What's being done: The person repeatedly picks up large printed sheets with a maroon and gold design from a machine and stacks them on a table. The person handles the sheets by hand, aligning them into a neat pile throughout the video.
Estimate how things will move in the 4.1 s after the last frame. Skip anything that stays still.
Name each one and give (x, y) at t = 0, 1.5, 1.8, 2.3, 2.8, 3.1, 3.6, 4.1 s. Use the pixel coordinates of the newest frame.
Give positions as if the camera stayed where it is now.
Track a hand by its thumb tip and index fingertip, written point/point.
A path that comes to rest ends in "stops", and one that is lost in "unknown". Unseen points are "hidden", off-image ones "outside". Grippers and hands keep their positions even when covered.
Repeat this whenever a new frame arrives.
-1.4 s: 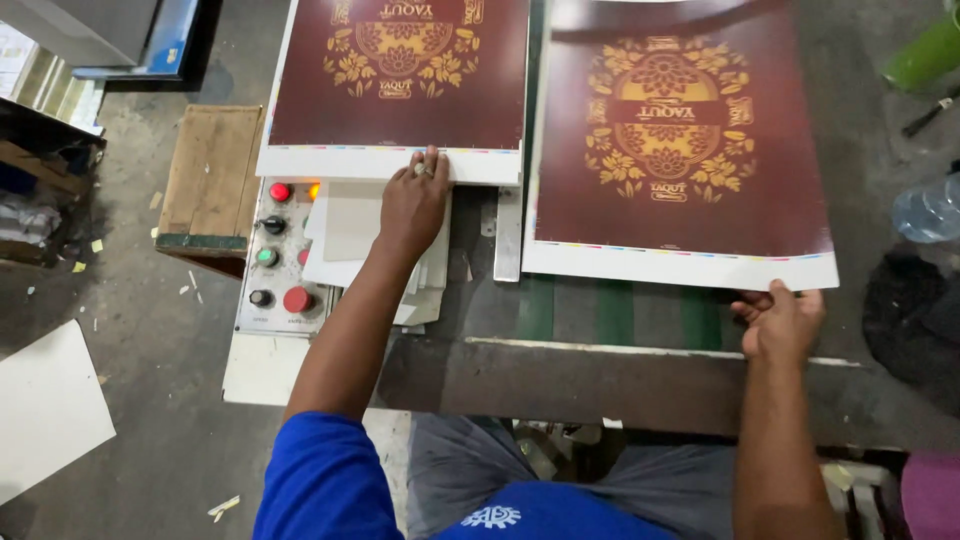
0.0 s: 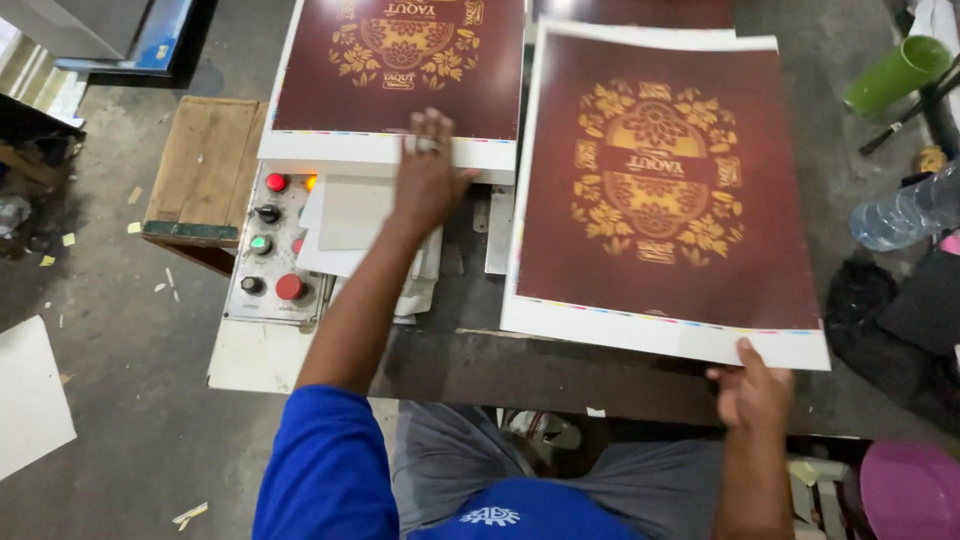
maroon and gold printed sheet: (660, 187) (638, 71) (638, 71) hidden hidden hidden hidden hidden
maroon and gold printed sheet: (405, 45) (611, 245) (663, 270) (646, 198) (643, 101) (638, 50) (640, 21) (640, 21)
maroon and gold printed sheet: hidden (384, 93) (384, 93) (396, 91) (404, 65) (414, 22) (422, 32) (627, 221)
left hand: (478, 167)/(442, 114) (518, 242)/(496, 193) (464, 208)/(433, 158) (435, 177)/(435, 163) (435, 182)/(434, 161) (434, 177)/(434, 153) (447, 188)/(441, 164) (510, 231)/(499, 205)
right hand: (742, 340)/(752, 323) (719, 390)/(724, 377) (760, 421)/(763, 409) (724, 334)/(727, 325) (709, 220)/(705, 216) (705, 161)/(702, 157) (645, 196)/(641, 184) (698, 352)/(707, 344)

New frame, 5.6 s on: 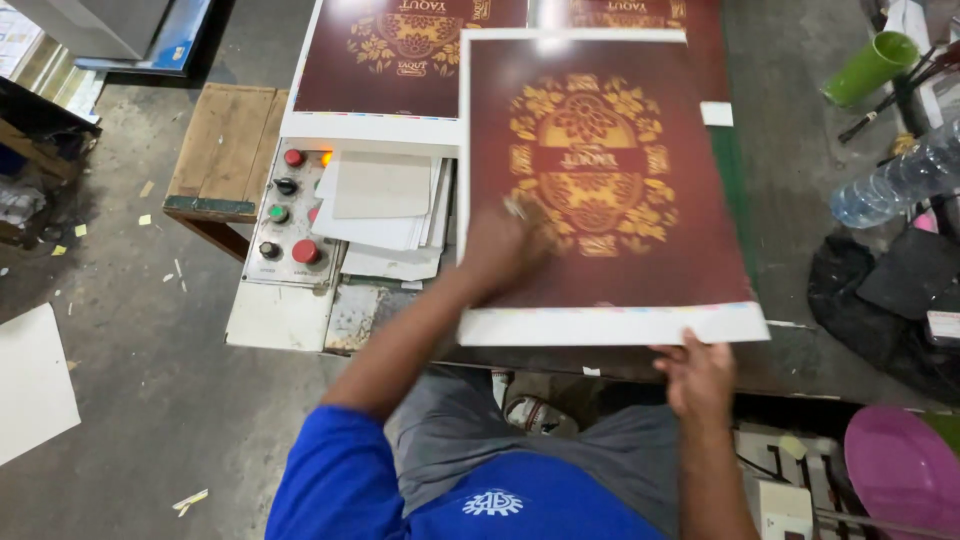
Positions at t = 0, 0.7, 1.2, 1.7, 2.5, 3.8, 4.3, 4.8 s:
maroon and gold printed sheet: (595, 180) (654, 131) (666, 82) (666, 82) (666, 82) hidden hidden hidden
maroon and gold printed sheet: (393, 39) (432, 49) (437, 50) (542, 208) (621, 174) outside stops
maroon and gold printed sheet: hidden hidden hidden (392, 41) (392, 41) outside (588, 161) (663, 205)
left hand: (560, 238)/(531, 204) (475, 142)/(452, 140) (470, 175)/(466, 168) (595, 358)/(594, 323) (464, 138)/(457, 119) (448, 116)/(453, 85) (518, 188)/(495, 172) (444, 144)/(424, 117)
right hand: (688, 331)/(692, 318) (727, 320)/(727, 312) (700, 308)/(706, 290) (639, 346)/(633, 336) (725, 342)/(726, 334) (681, 176)/(685, 166) (677, 298)/(684, 287) (736, 356)/(742, 345)

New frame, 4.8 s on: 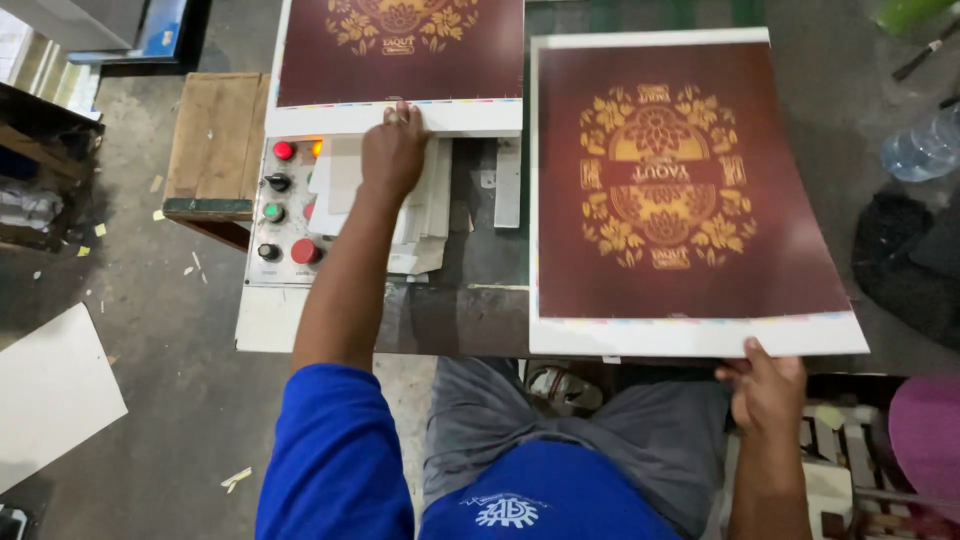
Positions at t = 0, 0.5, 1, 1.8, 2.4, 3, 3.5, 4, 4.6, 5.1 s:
maroon and gold printed sheet: (667, 187) (643, 70) (640, 19) hidden hidden hidden hidden hidden hidden hidden
maroon and gold printed sheet: (402, 33) outside (518, 212) (679, 253) (642, 73) (668, 127) (668, 127) hidden hidden hidden
maroon and gold printed sheet: hidden hidden outside (392, 73) (391, 19) (542, 187) (693, 257) (661, 197) (747, 291) hidden
maroon and gold printed sheet: hidden hidden hidden hidden hidden (346, 70) (416, 80) (398, 58) (530, 300) (659, 341)
left hand: (431, 135)/(407, 107) (398, 119)/(396, 124) (574, 304)/(562, 287) (418, 131)/(417, 119) (422, 128)/(415, 125) (572, 364)/(577, 328) (457, 216)/(419, 151) (374, 168)/(379, 160) (561, 426)/(574, 406) (509, 322)/(508, 298)
right hand: (753, 340)/(760, 327) (716, 202)/(711, 199) (642, 310)/(636, 297) (781, 415)/(782, 405) (719, 214)/(723, 208) (626, 335)/(623, 320) (770, 418)/(784, 400) (735, 326)/(742, 311) (621, 409)/(614, 370) (747, 467)/(756, 449)

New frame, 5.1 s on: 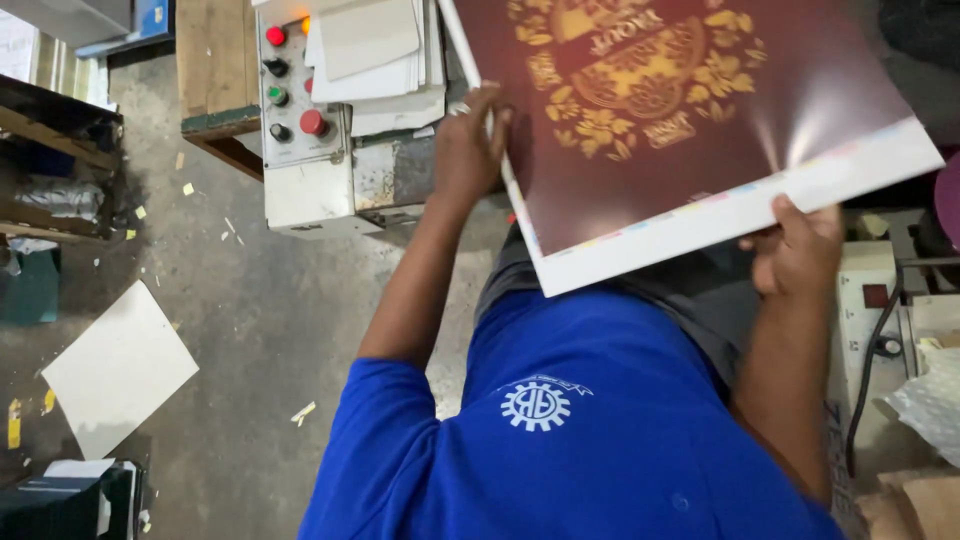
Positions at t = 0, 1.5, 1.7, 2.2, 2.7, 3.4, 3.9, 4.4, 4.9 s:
maroon and gold printed sheet: (660, 83) outside outside outside hidden hidden hidden hidden hidden
left hand: (503, 114)/(497, 87) outside outside (590, 65)/(580, 31) outside outside outside outside outside
right hand: (776, 195)/(784, 177) (708, 74)/(708, 66) (697, 73)/(694, 65) (615, 58)/(601, 58) (758, 103)/(770, 83) (730, 26)/(730, 22) (699, 54)/(697, 44) (568, 25)/(559, 4) (716, 43)/(725, 33)

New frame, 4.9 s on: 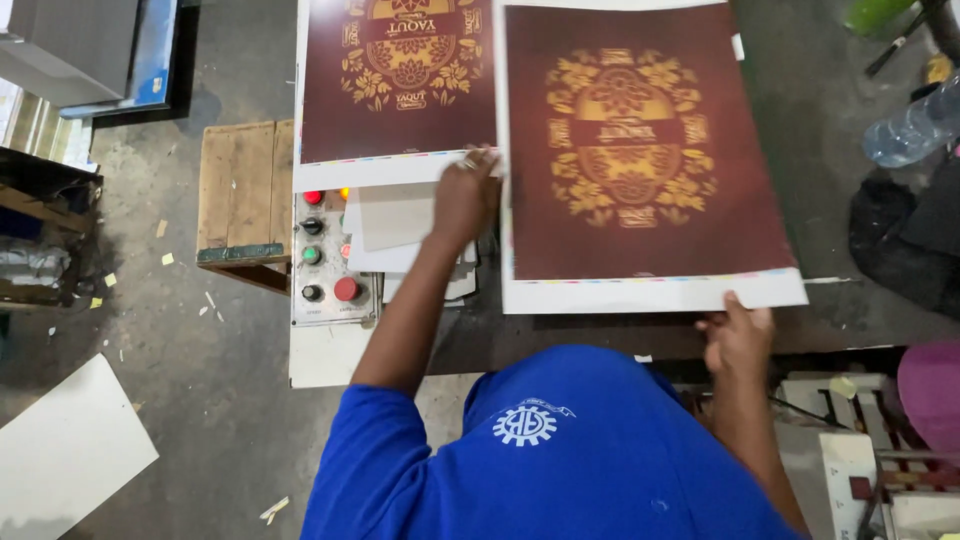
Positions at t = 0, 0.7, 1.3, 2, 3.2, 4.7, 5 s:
maroon and gold printed sheet: (633, 150) (661, 141) (667, 52) hidden hidden hidden hidden
maroon and gold printed sheet: (402, 52) (421, 72) (496, 133) (676, 189) (668, 79) hidden hidden
maroon and gold printed sheet: hidden hidden (338, 63) (338, 63) (539, 109) (685, 212) (814, 206)
maroon and gold printed sheet: hidden hidden hidden hidden (345, 79) (431, 113) (474, 158)
left hand: (500, 180)/(495, 154) (446, 166)/(449, 162) (567, 271)/(566, 229) (495, 162)/(452, 114) (563, 258)/(542, 228) (469, 211)/(465, 203) (508, 272)/(510, 258)
right hand: (726, 289)/(733, 277) (759, 255)/(769, 242) (608, 279)/(604, 257) (774, 326)/(784, 311) (648, 273)/(638, 259) (719, 283)/(722, 274) (703, 260)/(720, 244)

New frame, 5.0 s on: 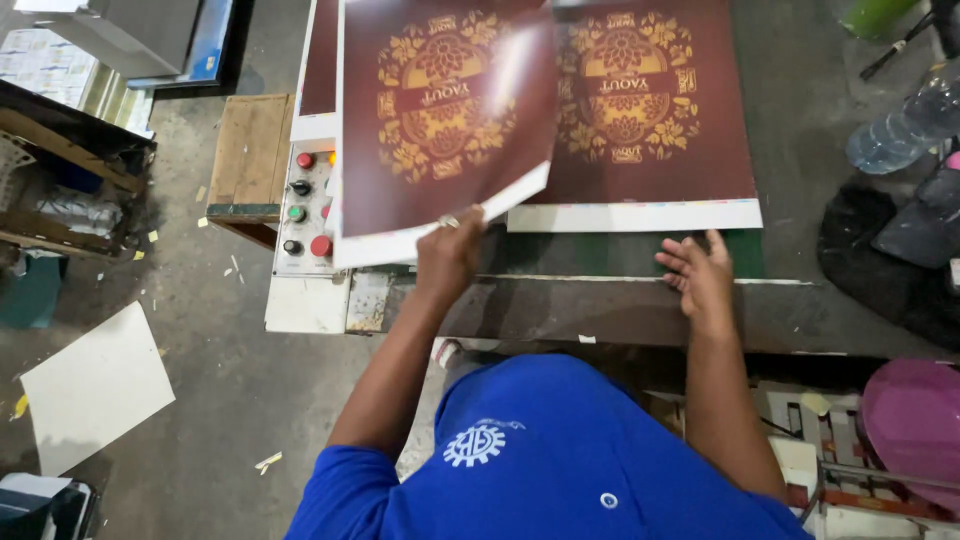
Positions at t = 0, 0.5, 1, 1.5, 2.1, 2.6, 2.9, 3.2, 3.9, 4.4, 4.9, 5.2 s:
maroon and gold printed sheet: (442, 108) (549, 172) (675, 176) (647, 170) (626, 10) (626, 10) (626, 10) (626, 10) hidden hidden hidden hidden
maroon and gold printed sheet: (318, 60) (318, 60) (318, 60) (418, 27) (471, 104) (577, 149) (635, 161) (672, 170) (643, 136) (640, 95) outside outside
maroon and gold printed sheet: hidden hidden hidden hidden (401, 24) (401, 24) (401, 24) (401, 24) (419, 18) (417, 20) outside outside
left hand: (476, 225)/(479, 211) (566, 250)/(563, 244) (462, 152)/(442, 120) (434, 119)/(436, 119) (536, 228)/(532, 217) (578, 220)/(566, 219) (498, 154)/(470, 101) (484, 159)/(462, 115) (467, 160)/(468, 162) (463, 186)/(462, 176) (446, 186)/(445, 175) (548, 201)/(544, 184)
right hand: (686, 241)/(708, 228) (646, 294)/(644, 283) (758, 326)/(768, 314) (734, 324)/(742, 312) (687, 269)/(700, 256) (678, 289)/(673, 283) (731, 314)/(735, 299) (764, 327)/(766, 313) (724, 290)/(726, 280) (718, 228)/(716, 222) (700, 104)/(691, 104) (598, 212)/(592, 195)

